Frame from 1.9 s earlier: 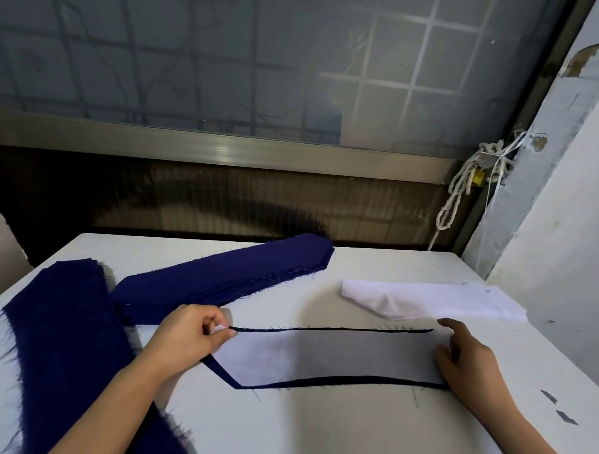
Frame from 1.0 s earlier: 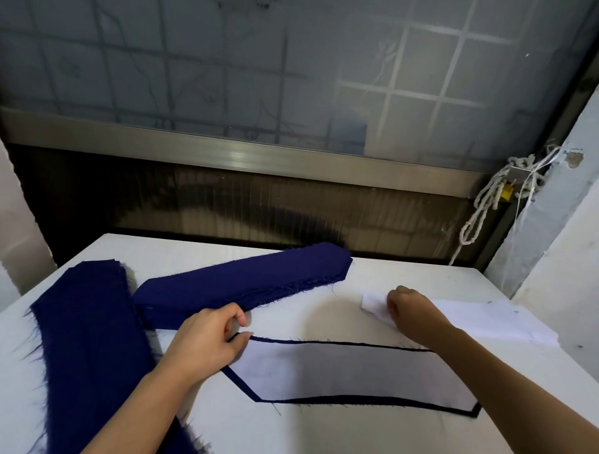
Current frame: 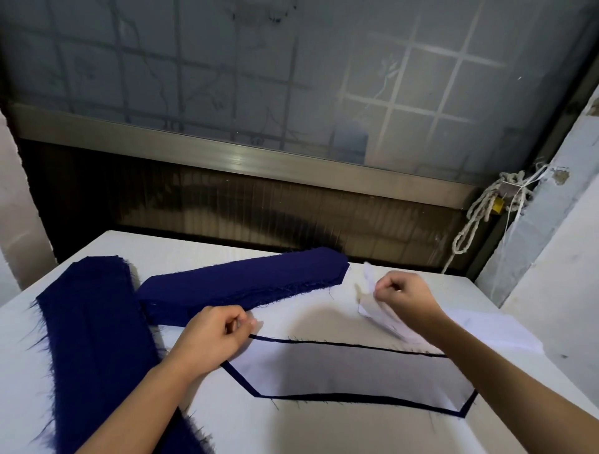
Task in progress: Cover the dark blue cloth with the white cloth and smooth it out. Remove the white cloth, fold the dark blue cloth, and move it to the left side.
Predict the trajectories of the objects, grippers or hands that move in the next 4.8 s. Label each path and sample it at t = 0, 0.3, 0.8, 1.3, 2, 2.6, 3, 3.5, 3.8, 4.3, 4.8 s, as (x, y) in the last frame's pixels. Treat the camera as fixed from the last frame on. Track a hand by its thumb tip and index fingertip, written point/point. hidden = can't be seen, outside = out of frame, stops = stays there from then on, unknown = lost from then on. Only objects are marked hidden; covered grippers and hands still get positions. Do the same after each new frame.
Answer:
white cloth strip: (451, 325) (351, 344) (304, 334) (343, 338) (348, 373) (359, 377) stops
dark blue cloth strip: (243, 281) (243, 281) (243, 281) (243, 281) (243, 281) (243, 281) (249, 278) (251, 277) (258, 277) (258, 278) (277, 274)
left hand: (253, 319)/(242, 336) (245, 289)/(248, 345) (258, 314)/(245, 329) (243, 309)/(218, 328) (242, 338)/(220, 342) (242, 339)/(238, 332) (188, 285)/(173, 279) (203, 294)/(200, 295) (205, 289)/(209, 280) (225, 301)/(232, 284) (229, 308)/(238, 296)
right hand: (380, 295)/(376, 299) (280, 337)/(282, 344) (307, 335)/(293, 316) (455, 337)/(436, 326) (455, 388)/(452, 366) (470, 396)/(464, 362) (465, 394)/(467, 371) (462, 396)/(464, 382) (462, 397)/(465, 382) (452, 365)/(453, 357) (259, 314)/(249, 291)

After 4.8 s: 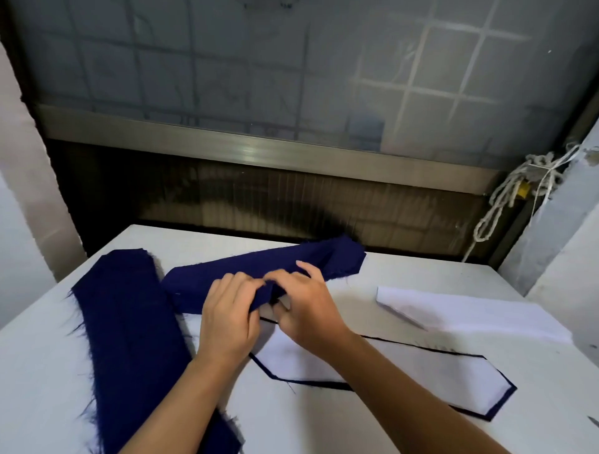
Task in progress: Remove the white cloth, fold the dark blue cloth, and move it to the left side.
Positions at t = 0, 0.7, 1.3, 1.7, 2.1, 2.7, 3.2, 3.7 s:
dark blue cloth strip: (335, 386) (335, 386) hidden hidden hidden hidden (372, 391) (366, 391)
dark blue cloth strip: (295, 264) (359, 307) (374, 363) (373, 361) (370, 362) stops
left hand: (249, 296)/(258, 285) (235, 274)/(239, 274) (270, 324)/(257, 332) (262, 318)/(266, 318) (256, 313)/(261, 312) (257, 314)/(256, 301) (292, 337)/(280, 318) (252, 338)/(260, 312)
right hand: (279, 303)/(268, 280) (460, 323)/(470, 327) (495, 373)/(498, 335) (510, 375)/(501, 349) (509, 377)/(498, 356) (504, 375)/(501, 371) (469, 373)/(478, 369) (473, 369)/(482, 377)

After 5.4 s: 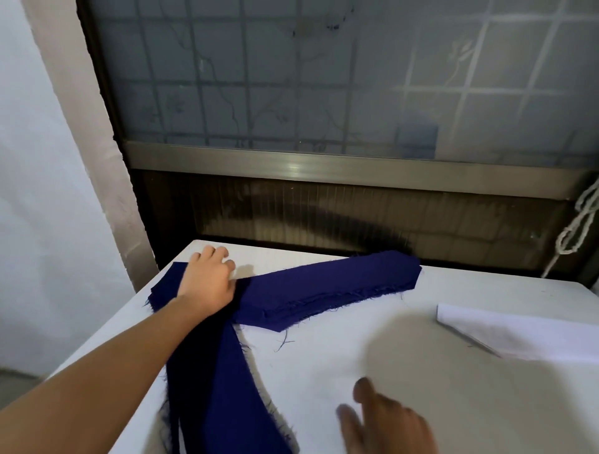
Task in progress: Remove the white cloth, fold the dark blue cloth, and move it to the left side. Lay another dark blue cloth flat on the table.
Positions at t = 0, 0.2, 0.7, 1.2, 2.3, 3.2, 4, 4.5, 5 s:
dark blue cloth strip: (318, 285) (321, 284) (331, 283) (344, 284) (369, 342) (428, 397) (448, 416) stops
white cloth strip: (533, 337) (533, 337) (533, 337) (533, 337) (533, 337) (533, 337) (533, 337) (564, 339) (556, 340)
left hand: (236, 278)/(234, 265) (269, 286)/(261, 286) (281, 297)/(278, 302) (276, 282)/(265, 274) (292, 316)/(303, 304) (310, 320)/(302, 318) (314, 332)/(312, 310) (311, 320)/(315, 317) (316, 322)/(322, 321)
right hand: (329, 402)/(349, 392) (425, 382)/(435, 384) (463, 389)/(473, 397) (466, 388)/(473, 395) (411, 373)/(389, 350) (580, 377)/(584, 373) (510, 326)/(507, 318) (486, 321)/(486, 325) (509, 301)/(506, 320)

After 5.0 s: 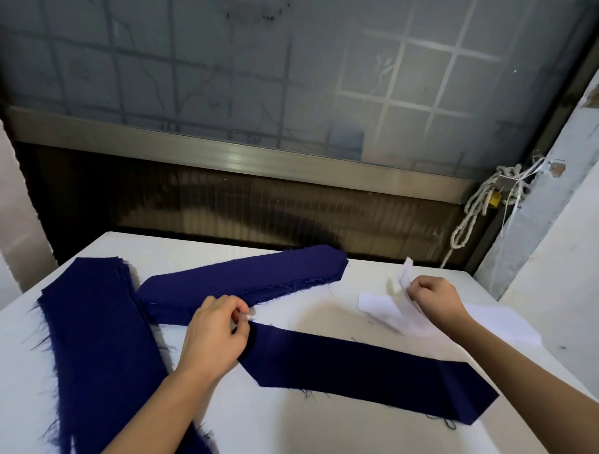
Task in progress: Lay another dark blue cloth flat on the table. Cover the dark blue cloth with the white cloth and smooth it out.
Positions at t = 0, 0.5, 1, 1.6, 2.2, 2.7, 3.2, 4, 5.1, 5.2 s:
white cloth strip: (445, 318) (358, 346) (331, 336) (363, 360) (357, 368) (367, 368) (358, 365) (363, 383) stops
white cloth strip: hidden (457, 319) (457, 319) (457, 319) (457, 319) (457, 319) (453, 316) (424, 323) (348, 340) (356, 347)
left hand: (244, 316)/(249, 315) (263, 316)/(252, 350) (253, 313)/(256, 316) (256, 320)/(257, 326) (249, 329)/(244, 344) (252, 328)/(256, 326) (253, 325)/(256, 322) (251, 300)/(263, 330) (250, 312)/(254, 318) (253, 317)/(254, 324)
right hand: (413, 288)/(411, 304) (285, 328)/(281, 330) (339, 331)/(329, 310) (462, 354)/(463, 340) (468, 377)/(463, 359) (415, 309)/(411, 304) (398, 306)/(400, 311) (357, 301)/(358, 311) (455, 342)/(447, 334) (475, 341)/(469, 333)

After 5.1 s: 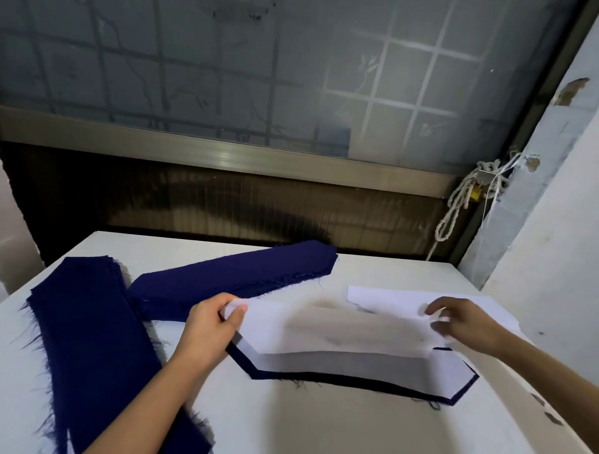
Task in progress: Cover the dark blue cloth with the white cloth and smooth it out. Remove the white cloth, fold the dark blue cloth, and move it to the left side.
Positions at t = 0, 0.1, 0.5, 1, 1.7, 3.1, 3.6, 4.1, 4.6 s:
white cloth strip: (337, 329) (346, 335) (350, 353) (354, 350) (349, 347) stops
dark blue cloth strip: (234, 274) (234, 274) (234, 274) (234, 274) (243, 274) (252, 270) (262, 280) (302, 284) (312, 312)
left hand: (243, 306)/(246, 311) (245, 310)/(246, 317) (243, 319)/(245, 325) (241, 321)/(239, 329) (210, 296)/(203, 286) (222, 279)/(190, 256) (264, 317)/(262, 314) (283, 337)/(280, 328) (230, 279)/(235, 278)
right hand: (439, 329)/(431, 322) (458, 327)/(452, 320) (448, 351)/(444, 345) (452, 342)/(455, 337) (438, 358)/(443, 346) (436, 362)/(441, 364) (430, 339)/(438, 334) (286, 331)/(272, 319) (409, 324)/(410, 325)

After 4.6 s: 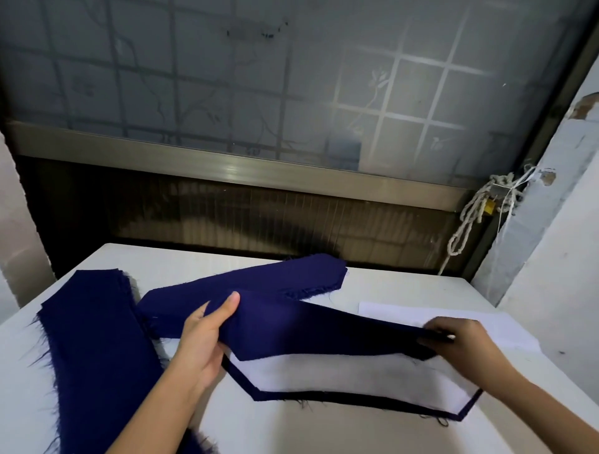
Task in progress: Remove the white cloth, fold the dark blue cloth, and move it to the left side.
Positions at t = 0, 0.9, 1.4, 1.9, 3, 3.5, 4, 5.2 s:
dark blue cloth strip: (323, 330) (358, 377) (360, 376) (361, 377) (146, 391) (113, 372) (118, 383) (118, 383)
dark blue cloth strip: (239, 283) (239, 283) (239, 283) (239, 283) (239, 283) (239, 283) (252, 289) (265, 290)
left hand: (240, 296)/(245, 295) (251, 328)/(240, 339) (242, 342)/(228, 332) (258, 335)/(238, 336) (68, 238)/(83, 237) (67, 259)/(78, 261) (190, 293)/(176, 294) (235, 321)/(227, 312)
right hand: (425, 345)/(426, 346) (459, 377)/(474, 391) (468, 381)/(483, 371) (443, 377)/(458, 383) unknown

